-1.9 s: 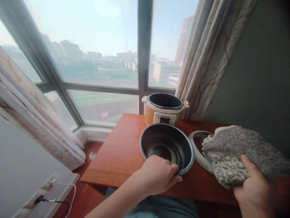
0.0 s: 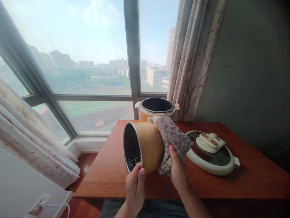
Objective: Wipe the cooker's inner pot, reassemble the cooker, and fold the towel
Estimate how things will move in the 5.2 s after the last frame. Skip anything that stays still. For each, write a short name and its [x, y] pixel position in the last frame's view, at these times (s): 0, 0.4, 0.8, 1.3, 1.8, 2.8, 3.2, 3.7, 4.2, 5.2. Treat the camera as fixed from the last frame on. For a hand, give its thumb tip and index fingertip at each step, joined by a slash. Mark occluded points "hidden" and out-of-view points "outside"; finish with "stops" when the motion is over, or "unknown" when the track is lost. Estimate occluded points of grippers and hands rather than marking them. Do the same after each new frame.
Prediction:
gray fluffy towel: [173, 139] [168, 137] [162, 138] [156, 155] [148, 131] [141, 127] [149, 144] [149, 135] [141, 125] [151, 138]
gold inner pot with black interior: [143, 147] [143, 146] [141, 143] [139, 139] [136, 144] [140, 148] [135, 136] [138, 142] [141, 146] [138, 141]
left hand: [143, 169]/[148, 166] [143, 165]/[148, 164] [147, 162]/[151, 157] [146, 156]/[150, 165] [146, 159]/[153, 166] [144, 162]/[151, 168] [142, 153]/[147, 157] [143, 160]/[150, 171] [144, 162]/[148, 173] [146, 163]/[151, 154]
right hand: [170, 146]/[168, 141] [164, 145]/[160, 142] [157, 148]/[159, 139] [152, 174]/[160, 154] [140, 135]/[137, 123] [137, 137]/[133, 121] [146, 167]/[144, 147] [145, 142]/[143, 128] [137, 129]/[134, 119] [150, 146]/[149, 129]

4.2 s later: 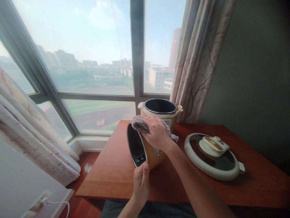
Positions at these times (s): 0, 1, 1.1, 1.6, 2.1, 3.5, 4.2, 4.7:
gray fluffy towel: [145, 126] [155, 139] [154, 136] [149, 144] [148, 136] [154, 154] [145, 133] [149, 152]
gold inner pot with black interior: [144, 147] [141, 142] [141, 142] [137, 135] [134, 137] [141, 135] [135, 144] [138, 135]
left hand: [147, 163]/[151, 175] [149, 164]/[154, 155] [149, 168]/[155, 160] [145, 156]/[149, 156] [148, 165]/[153, 169] [139, 137]/[148, 135] [141, 162]/[145, 168] [134, 152]/[142, 155]
right hand: [140, 129]/[138, 119] [154, 147]/[153, 130] [153, 142]/[152, 126] [148, 162]/[145, 144] [144, 147]/[141, 130] [149, 175]/[147, 154] [142, 139]/[140, 124] [145, 170]/[141, 153]

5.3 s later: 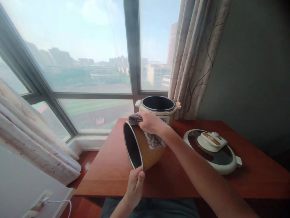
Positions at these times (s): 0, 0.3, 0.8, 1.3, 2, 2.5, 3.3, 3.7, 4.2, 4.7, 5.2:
gray fluffy towel: [147, 133] [144, 131] [142, 128] [145, 142] [140, 125] [150, 145] [147, 132] [147, 139] [150, 150] [148, 136] [147, 138]
gold inner pot with black interior: [143, 147] [145, 149] [136, 151] [138, 152] [141, 152] [136, 131] [133, 132] [131, 133] [132, 135] [132, 138] [131, 138]
left hand: [143, 173]/[150, 177] [142, 176]/[149, 178] [139, 155]/[147, 156] unknown
right hand: [140, 123]/[134, 120] [133, 120]/[134, 119] [138, 147]/[134, 129] [140, 162]/[134, 146] [133, 136]/[130, 121] [146, 168]/[141, 149] [142, 137]/[144, 121] [140, 158]/[138, 139] [144, 171]/[144, 152] [142, 142]/[140, 129] [143, 149]/[138, 134]

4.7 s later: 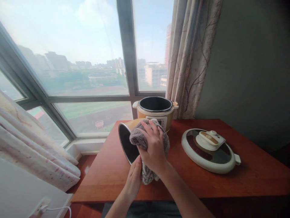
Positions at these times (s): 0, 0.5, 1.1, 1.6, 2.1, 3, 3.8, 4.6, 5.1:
gray fluffy towel: [145, 138] [143, 140] [145, 148] [145, 149] [152, 139] [144, 148] [147, 135] [144, 139] [147, 128]
gold inner pot with black interior: [130, 140] [128, 141] [133, 133] [133, 133] [136, 143] [128, 134] [127, 140] [131, 147] [138, 146]
left hand: [139, 158]/[145, 154] [140, 160]/[147, 163] [131, 140]/[139, 138] [134, 144]/[141, 143] [137, 156]/[141, 155] [128, 140]/[136, 135] [146, 159]/[151, 151] [138, 157]/[142, 149] [136, 158]/[142, 151]
right hand: [139, 145]/[136, 131] [140, 152]/[134, 137] [141, 167]/[136, 150] [142, 160]/[140, 144] [145, 119]/[145, 116] [140, 166]/[140, 147] [145, 146]/[148, 133] [141, 148]/[138, 133] [146, 133]/[144, 120]

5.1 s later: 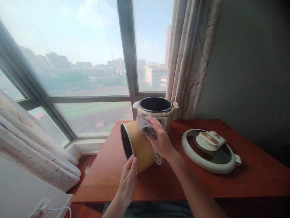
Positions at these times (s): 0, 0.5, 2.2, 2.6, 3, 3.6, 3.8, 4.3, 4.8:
gray fluffy towel: [148, 128] [147, 149] [139, 151] [155, 150] [156, 146] [149, 133] [137, 152] [150, 129] [156, 152]
gold inner pot with black interior: [138, 147] [133, 132] [118, 142] [125, 148] [124, 151] [132, 155] [120, 148] [129, 153] [125, 152]
left hand: [136, 158]/[142, 151] [129, 129]/[133, 123] [102, 149]/[108, 136] [102, 156]/[108, 144] [106, 159]/[111, 151] [117, 158]/[122, 158] [117, 153]/[120, 150] [114, 155]/[116, 151] [107, 155]/[111, 152]
right hand: [146, 134]/[145, 120] [141, 170]/[142, 152] [136, 173]/[137, 154] [157, 145]/[150, 141] [155, 133]/[149, 133] [148, 145]/[144, 131] [137, 183]/[129, 161] [147, 129]/[144, 121] [155, 145]/[151, 144]

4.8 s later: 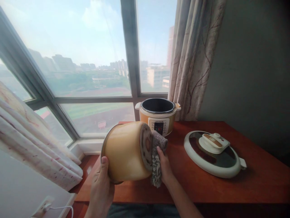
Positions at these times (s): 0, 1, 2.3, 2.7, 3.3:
gray fluffy towel: [158, 153] [149, 142] [157, 152] [154, 149] [136, 144]
gold inner pot with black interior: [127, 152] [127, 152] [125, 151] [126, 152] [121, 152]
left hand: [110, 155]/[114, 152] [113, 153]/[116, 148] [106, 156]/[111, 149] [107, 158]/[114, 151] [118, 157]/[121, 153]
right hand: [157, 146]/[153, 145] [145, 142]/[144, 125] [155, 144]/[151, 141] [152, 148]/[150, 136] [126, 164]/[118, 142]

